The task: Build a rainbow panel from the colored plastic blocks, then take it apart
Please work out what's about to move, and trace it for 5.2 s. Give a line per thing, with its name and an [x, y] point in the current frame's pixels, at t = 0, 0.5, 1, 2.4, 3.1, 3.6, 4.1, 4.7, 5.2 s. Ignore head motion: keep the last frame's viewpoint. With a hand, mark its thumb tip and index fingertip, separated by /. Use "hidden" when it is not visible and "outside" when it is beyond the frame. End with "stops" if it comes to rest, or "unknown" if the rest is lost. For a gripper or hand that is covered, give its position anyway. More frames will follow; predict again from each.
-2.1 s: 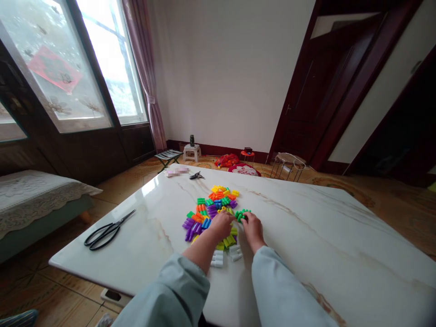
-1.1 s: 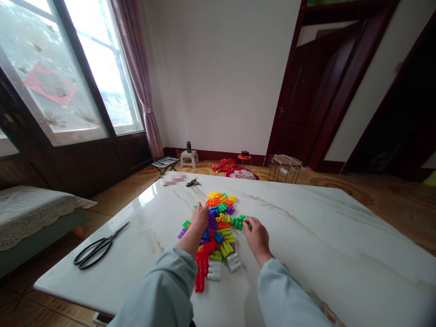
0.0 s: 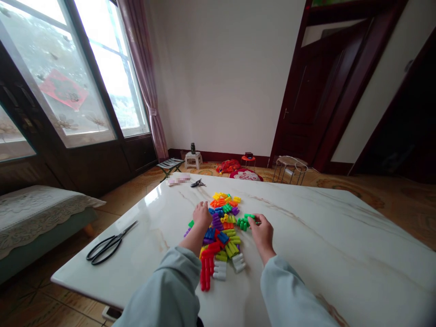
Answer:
green plastic block: [251, 217] [262, 221] [258, 225] [256, 226] hidden hidden [258, 229] [258, 227] [259, 225]
left hand: [208, 213]/[209, 203] [206, 217]/[207, 213] [206, 219]/[209, 216] [233, 232]/[237, 227] [235, 231]/[237, 226] [238, 230]/[241, 226] [240, 241]/[243, 235] stops
right hand: [250, 217]/[251, 217] [264, 222]/[264, 220] [259, 226]/[258, 224] [254, 231]/[257, 228] [247, 225]/[247, 230] [250, 228]/[248, 225] [263, 232]/[261, 229] [260, 230]/[257, 227] [260, 228]/[258, 225]

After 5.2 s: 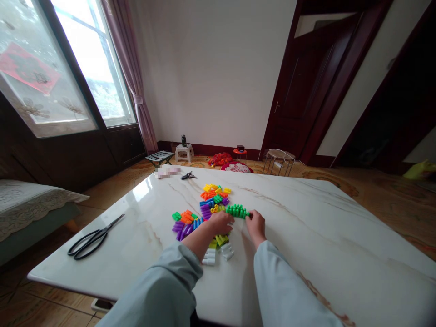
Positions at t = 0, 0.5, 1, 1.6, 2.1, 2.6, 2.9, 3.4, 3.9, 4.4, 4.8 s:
green plastic block: [176, 216] [176, 216] [177, 216] [227, 203] [236, 220] [230, 221] [230, 225] hidden hidden hidden hidden
green plastic block: [195, 216] [195, 216] [195, 216] [195, 216] [195, 216] [195, 216] [195, 216] hidden hidden hidden [215, 201]
orange plastic block: [187, 215] [187, 215] [187, 215] [187, 215] [187, 215] [187, 215] [187, 215] [187, 215] [199, 213] [211, 210] [220, 209]
left hand: [230, 230]/[234, 223] [221, 214]/[226, 213] [174, 220]/[177, 214] [226, 207]/[224, 203] [228, 250]/[232, 237] [224, 247]/[229, 236] [224, 247]/[229, 237] [216, 220]/[220, 217] [194, 224]/[200, 217] [194, 219]/[197, 215] [216, 201]/[210, 202]
right hand: [249, 217]/[247, 214] [252, 220]/[251, 213] [255, 219]/[255, 212] [225, 204]/[227, 201] [237, 221]/[233, 219] [234, 223]/[232, 226] [232, 228]/[226, 225] [233, 229]/[226, 221] [230, 228]/[226, 221] [228, 228]/[226, 222] [220, 215]/[220, 212]

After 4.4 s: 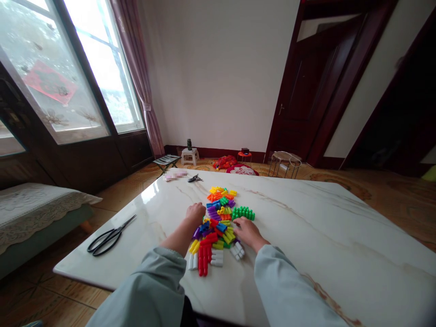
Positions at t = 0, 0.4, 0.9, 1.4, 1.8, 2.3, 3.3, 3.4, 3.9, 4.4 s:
green plastic block: hidden [221, 202] [210, 196] [228, 200] [244, 215] stops
orange plastic block: [218, 212] [226, 210] [234, 213] [209, 213] [190, 212] stops
left hand: [201, 221]/[205, 216] [223, 203]/[217, 204] [217, 195]/[215, 199] [226, 197]/[229, 200] [230, 226]/[231, 225] [231, 227]/[234, 226] [241, 227]/[239, 229] [232, 210]/[232, 215] [226, 207]/[230, 199] [227, 208]/[228, 200]
right hand: [235, 229]/[232, 223] [227, 216]/[227, 213] [228, 215]/[229, 218] [230, 203]/[230, 202] [248, 215]/[247, 214] [246, 220]/[244, 217] [247, 227]/[242, 224] [249, 224]/[244, 224] [256, 219]/[250, 217] [252, 218]/[246, 216]

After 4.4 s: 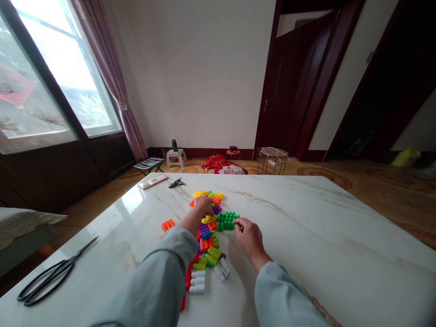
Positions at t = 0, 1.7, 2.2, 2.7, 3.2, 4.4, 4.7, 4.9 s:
green plastic block: hidden [192, 215] [204, 218] [221, 224] [222, 234] [221, 242] stops
purple plastic block: hidden [215, 225] [214, 216] hidden hidden hidden hidden hidden
left hand: [212, 214]/[214, 205] [193, 215]/[192, 219] [206, 217]/[205, 221] [217, 231]/[214, 232] [220, 236]/[219, 236] [226, 239]/[226, 234] [227, 239]/[225, 236] [226, 237]/[226, 232]
right hand: [238, 225]/[232, 224] [211, 227]/[212, 228] [210, 218]/[210, 220] [221, 231]/[219, 217] [225, 240]/[222, 231] [247, 228]/[246, 221] [246, 238]/[242, 237] [245, 237]/[240, 236]

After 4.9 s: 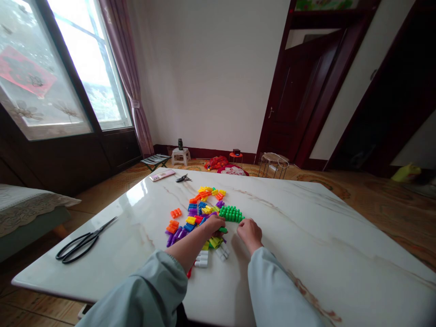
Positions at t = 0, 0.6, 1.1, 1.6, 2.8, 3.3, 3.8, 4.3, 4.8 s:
green plastic block: [223, 230] [225, 222] [231, 215] [242, 212] hidden hidden hidden hidden hidden
lime green plastic block: hidden hidden hidden hidden [208, 238] [208, 238] [213, 231] [234, 233] [224, 230]
left hand: [227, 226]/[227, 222] [228, 209]/[227, 216] [230, 218]/[230, 217] [231, 232]/[232, 225] [201, 225]/[213, 223] [200, 242]/[212, 229] unknown
right hand: [243, 228]/[239, 227] [227, 218]/[228, 221] [230, 219]/[229, 215] [243, 213]/[244, 211] [224, 230]/[222, 222] [211, 240]/[213, 233] [211, 242]/[213, 233] [233, 238]/[233, 233] [227, 236]/[226, 230]

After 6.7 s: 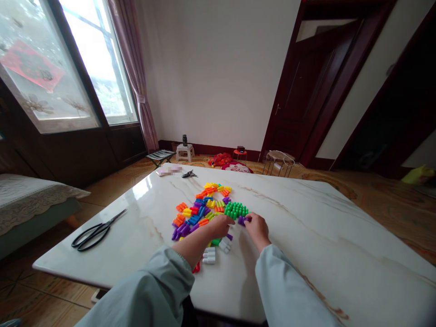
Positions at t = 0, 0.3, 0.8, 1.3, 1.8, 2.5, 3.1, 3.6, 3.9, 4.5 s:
purple plastic block: hidden hidden hidden hidden hidden hidden [232, 212] [234, 213] [250, 206] [250, 219]
left hand: [226, 227]/[236, 225] [229, 228]/[237, 230] [229, 229]/[238, 227] [225, 224]/[233, 222] [206, 213]/[198, 203] [197, 213]/[201, 207] [229, 227]/[238, 202] [232, 223]/[236, 209] [222, 214]/[225, 217] [219, 218]/[223, 218]
right hand: [247, 221]/[245, 219] [245, 221]/[244, 219] [243, 219]/[242, 215] [246, 215]/[245, 211] [242, 214]/[239, 212] [239, 215]/[236, 215] [230, 220]/[228, 216] [234, 218]/[232, 216] [249, 209]/[249, 208] [252, 221]/[250, 219]

